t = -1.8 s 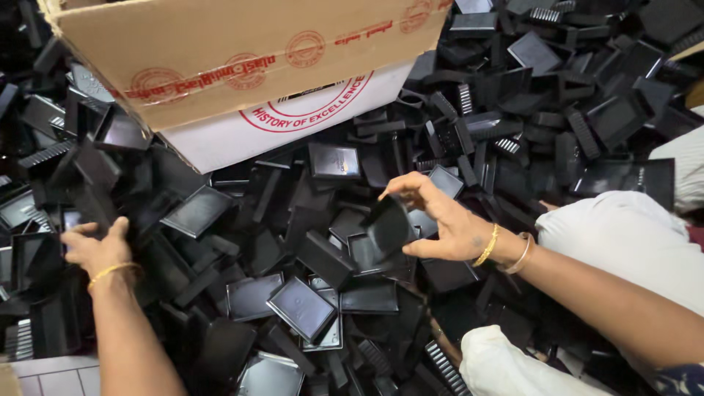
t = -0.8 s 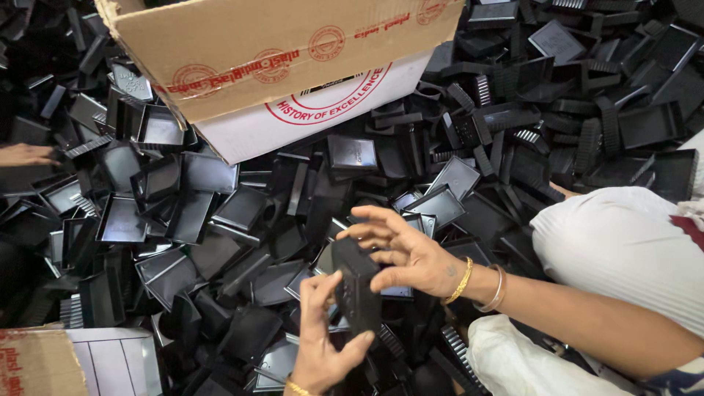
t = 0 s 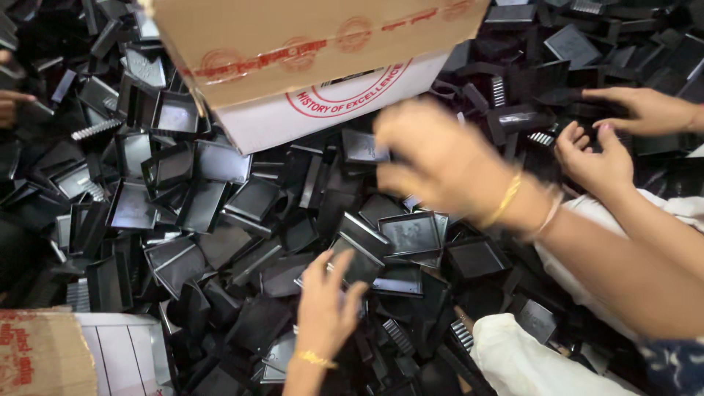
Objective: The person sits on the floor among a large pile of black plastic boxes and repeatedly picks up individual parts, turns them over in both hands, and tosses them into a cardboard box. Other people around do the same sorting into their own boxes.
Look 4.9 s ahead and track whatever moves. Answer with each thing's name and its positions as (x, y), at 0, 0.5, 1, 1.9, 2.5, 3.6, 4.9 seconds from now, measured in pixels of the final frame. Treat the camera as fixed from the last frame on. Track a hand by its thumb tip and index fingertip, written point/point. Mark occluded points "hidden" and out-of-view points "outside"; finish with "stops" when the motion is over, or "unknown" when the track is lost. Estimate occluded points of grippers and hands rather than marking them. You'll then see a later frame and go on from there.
glossy black plastic box lid: hidden (331, 289) (353, 270) (359, 279) (353, 241) hidden hidden
black plastic box tray: (410, 234) (405, 239) (374, 251) (380, 265) (365, 233) hidden hidden
ribbed black plastic box half: hidden hidden hidden hidden hidden (486, 130) (387, 227)
left hand: (355, 287)/(344, 254) (315, 282)/(318, 267) (369, 291)/(341, 254) (370, 308)/(361, 266) (334, 282)/(315, 253) (388, 273)/(392, 244) (386, 265)/(369, 224)
right hand: (397, 182)/(392, 139) (409, 261)/(394, 211) (378, 300)/(366, 230) (388, 296)/(376, 232) (398, 213)/(386, 186) (452, 162)/(453, 147) (397, 230)/(376, 196)

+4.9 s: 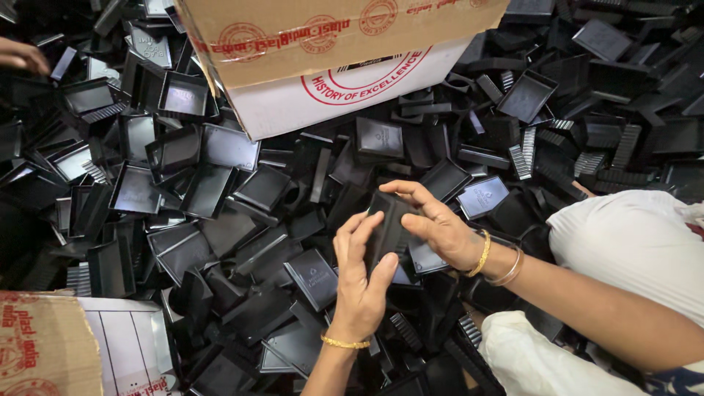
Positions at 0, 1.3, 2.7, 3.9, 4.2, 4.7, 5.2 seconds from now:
black plastic box lid: (380, 233) (375, 229) (379, 265) hidden hidden hidden hidden
ribbed black plastic box half: (396, 220) (369, 220) (373, 259) hidden hidden hidden hidden
black plastic box half: hidden hidden hidden hidden hidden (493, 138) (413, 201)
black plastic box half: hidden hidden hidden (388, 214) (388, 214) (387, 226) (330, 265)
left hand: (395, 258)/(379, 216) (370, 258)/(342, 242) (388, 297)/(348, 229) (327, 237)/(324, 213) (370, 263)/(385, 228) (375, 244)/(378, 206) (338, 271)/(317, 240)
right hand: (406, 223)/(385, 188) (397, 235)/(388, 180) (386, 325)/(363, 241) (426, 43)/outside (475, 155)/(480, 128) (491, 152)/(514, 127) (434, 175)/(424, 157)

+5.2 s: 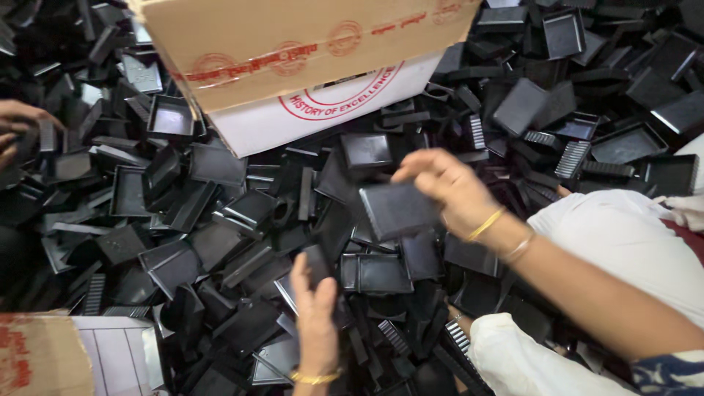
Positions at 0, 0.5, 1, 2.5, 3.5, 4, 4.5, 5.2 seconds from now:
black plastic box half: (399, 209) (375, 248) (377, 266) hidden hidden hidden hidden hidden
black plastic box half: (319, 275) (358, 264) (359, 279) hidden hidden hidden hidden hidden
black plastic box half: hidden hidden hidden (326, 233) (354, 244) (355, 246) hidden hidden
ribbed black plastic box half: hidden hidden hidden (377, 195) (369, 244) (351, 238) hidden hidden
left hand: (329, 281)/(309, 250) (383, 280)/(342, 237) (391, 300)/(347, 257) (335, 258)/(313, 239) (366, 285)/(344, 235) (354, 267)/(334, 238) (329, 255)/(312, 234) (318, 253)/(300, 233)
right hand: (418, 183)/(408, 165) (381, 270)/(363, 217) (387, 299)/(367, 239) (393, 217)/(356, 189) (379, 248)/(366, 181) (379, 236)/(357, 213) (361, 236)/(327, 201) (338, 195)/(302, 176)

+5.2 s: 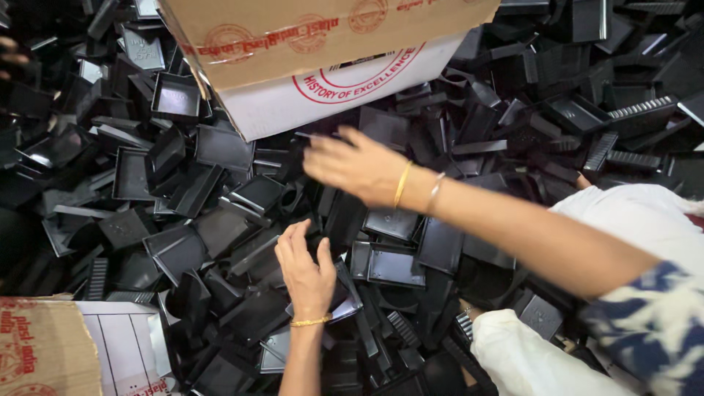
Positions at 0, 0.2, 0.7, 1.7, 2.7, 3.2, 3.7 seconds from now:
black plastic box half: hidden hidden (321, 250) (269, 255) (357, 243) hidden hidden
ribbed black plastic box half: hidden hidden hidden (349, 201) (354, 233) hidden hidden
left hand: (324, 241)/(306, 220) (329, 240)/(308, 218) (340, 270)/(319, 219) (278, 254)/(243, 225) (344, 260)/(324, 236) (312, 242)/(303, 228) (359, 252)/(338, 227)
right hand: (346, 182)/(310, 162) (350, 207)/(332, 196) (335, 244)/(314, 235) (345, 224)/(351, 209) (382, 236)/(365, 205) (376, 188)/(374, 149) (385, 234)/(375, 198)

